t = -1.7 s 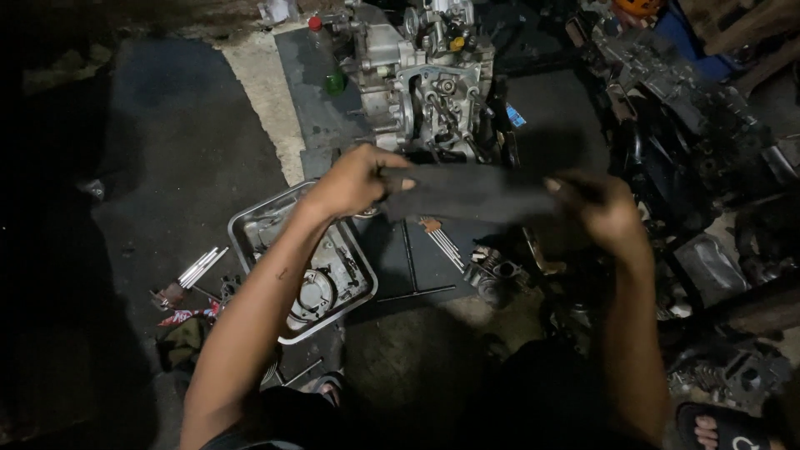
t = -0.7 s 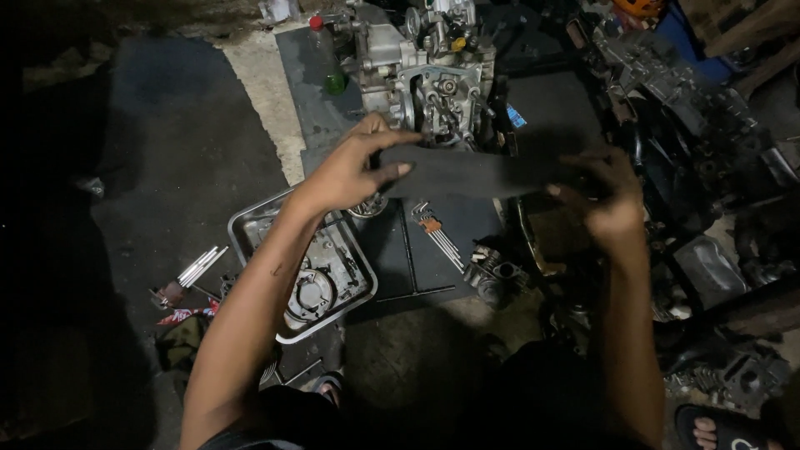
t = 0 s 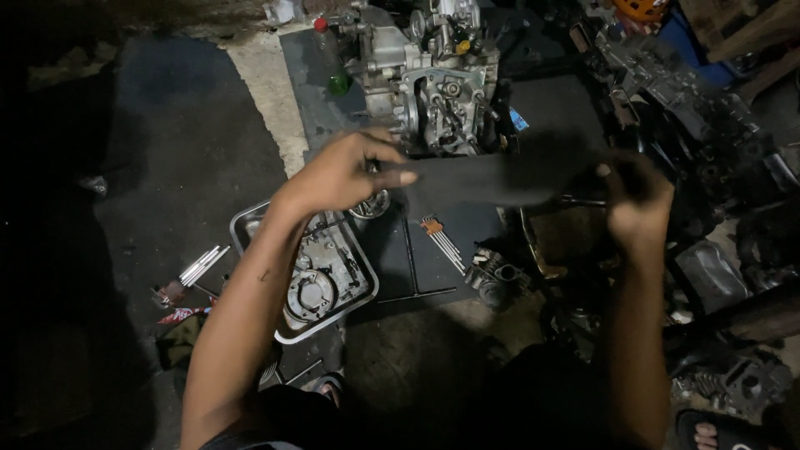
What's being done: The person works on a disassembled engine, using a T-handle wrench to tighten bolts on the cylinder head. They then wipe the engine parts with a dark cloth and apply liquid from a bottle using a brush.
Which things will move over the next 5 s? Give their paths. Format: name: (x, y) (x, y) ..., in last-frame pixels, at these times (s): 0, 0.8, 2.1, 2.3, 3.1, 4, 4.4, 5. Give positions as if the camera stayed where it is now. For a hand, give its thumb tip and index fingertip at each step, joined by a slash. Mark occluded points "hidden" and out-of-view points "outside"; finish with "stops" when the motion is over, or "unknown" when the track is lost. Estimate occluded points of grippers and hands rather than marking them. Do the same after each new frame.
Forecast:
dark gray cloth-like sheet: (502, 181) (502, 176) (511, 176) (508, 182) (460, 194) (472, 189) (485, 204) (555, 148)
left hand: (408, 177)/(404, 177) (407, 162)/(415, 144) (410, 155)/(418, 144) (416, 157)/(420, 161) (482, 173)/(472, 161) (507, 223)/(519, 210) (509, 237)/(545, 214) (520, 232)/(530, 196)
right hand: (601, 174)/(608, 155) (609, 164)/(611, 145) (626, 153)/(626, 142) (606, 157)/(604, 150) (474, 191)/(477, 149) (521, 190)/(505, 205) (544, 182)/(525, 187) (585, 113)/(552, 102)

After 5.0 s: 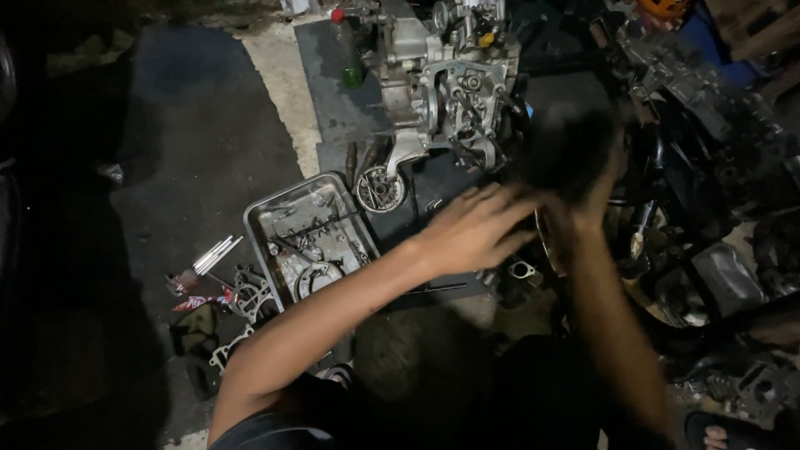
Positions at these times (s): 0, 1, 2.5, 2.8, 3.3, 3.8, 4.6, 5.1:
dark gray cloth-like sheet: (569, 153) (503, 115) (505, 144) (541, 132) (540, 150) (538, 164) (522, 169) (498, 159)
left hand: (533, 235)/(545, 199) (458, 172)/(454, 158) (464, 170)/(447, 157) (463, 167)/(445, 158) (481, 175)/(465, 157) (529, 226)/(530, 184) (492, 193)/(477, 176) (508, 196)/(486, 187)
right hand: (602, 119)/(568, 106) (513, 99)/(512, 110) (500, 143)/(520, 152) (556, 113)/(562, 124) (553, 125)/(552, 138) (571, 156)/(559, 146) (542, 140)/(540, 141) (505, 138)/(504, 145)

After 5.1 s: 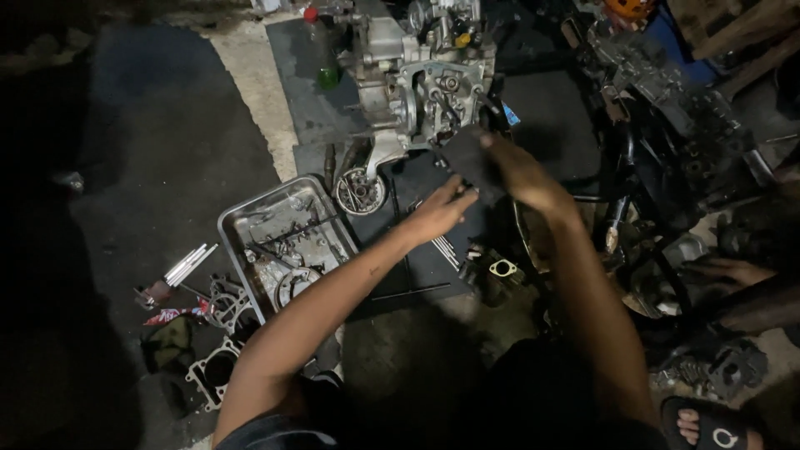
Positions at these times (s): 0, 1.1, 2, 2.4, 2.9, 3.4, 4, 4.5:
dark gray cloth-like sheet: (471, 155) (466, 145) (484, 179) (477, 185) (457, 193) (429, 163) (443, 173) (447, 159)
left hand: (483, 191)/(462, 183) (440, 169)/(425, 188) (468, 197)/(453, 194) (487, 209)/(459, 209) (484, 221)/(458, 183) (452, 192)/(441, 167) (411, 157)/(416, 124) (403, 174)/(414, 121)
right hand: (477, 134)/(477, 140) (470, 150)/(484, 161) (497, 158)/(490, 175) (497, 185)/(485, 183) (472, 180)/(466, 177) (439, 127)/(428, 142) (438, 142)/(442, 147) (437, 153)/(452, 182)

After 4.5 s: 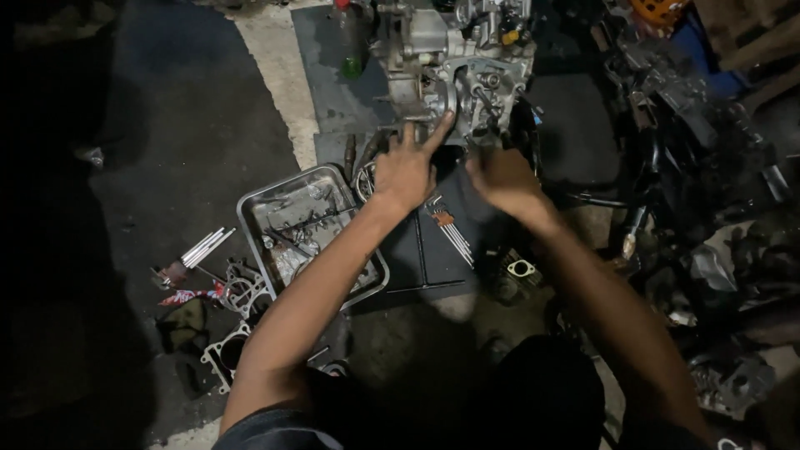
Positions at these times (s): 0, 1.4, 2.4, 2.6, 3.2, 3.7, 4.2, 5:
dark gray cloth-like sheet: (479, 156) (498, 226) (470, 178) (459, 167) (482, 161) (471, 167) (472, 164) (481, 149)
left hand: (431, 168)/(449, 115) (496, 229)/(483, 212) (447, 181)/(433, 179) (443, 180)/(441, 172) (481, 181)/(459, 186) (477, 176)/(459, 187) (473, 179)/(464, 189) (479, 171)/(466, 193)
right hand: (469, 149)/(481, 180) (512, 193)/(498, 188) (472, 176)/(490, 170) (457, 192)/(465, 158) (473, 184)/(488, 162) (453, 198)/(465, 175) (443, 190)/(454, 168) (470, 178)/(476, 160)

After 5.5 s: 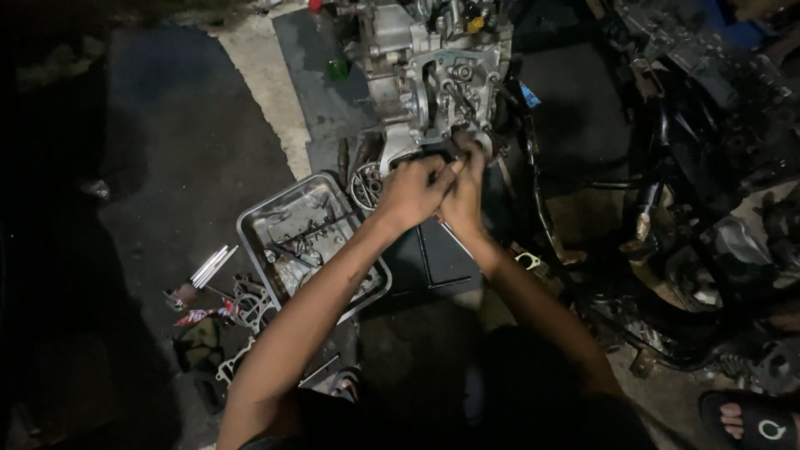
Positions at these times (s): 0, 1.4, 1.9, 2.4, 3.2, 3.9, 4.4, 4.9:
dark gray cloth-like sheet: (462, 144) (453, 65) (448, 56) (509, 63) (469, 117) (518, 96) (456, 80) (386, 62)
left hand: (452, 170)/(440, 193) (449, 169)/(437, 199) (440, 150)/(438, 189) (388, 107)/(392, 113) (394, 10)/outside (374, 33)/(362, 15) (411, 138)/(394, 53) (321, 75)/(298, 4)
right hand: (450, 165)/(456, 147) (457, 82)/(456, 61) (467, 84)/(467, 73) (514, 73)/(515, 58) (472, 95)/(475, 89) (519, 76)/(533, 73) unknown

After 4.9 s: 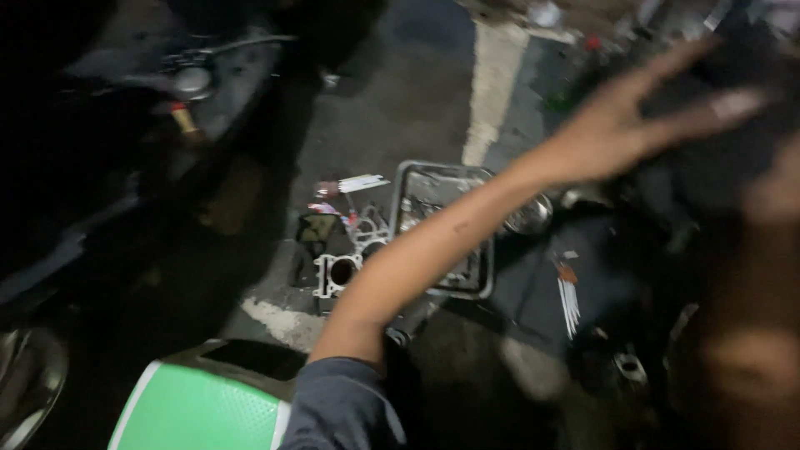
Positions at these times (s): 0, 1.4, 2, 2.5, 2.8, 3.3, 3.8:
dark gray cloth-like sheet: (725, 131) (588, 261) (668, 244) (638, 246) (651, 261) (646, 261) (623, 246)
left hand: (710, 117)/(708, 41) (606, 210)/(600, 195) (671, 256)/(690, 233) (696, 255)/(691, 239) (691, 253)/(670, 241) (687, 251)/(663, 239) (692, 250)/(651, 237)
right hand: (752, 94)/(797, 62) (611, 241)/(622, 249) (651, 250)/(683, 239) (616, 248)/(636, 244) (675, 264)/(685, 264) (669, 257)/(678, 254) (623, 239)/(626, 229)

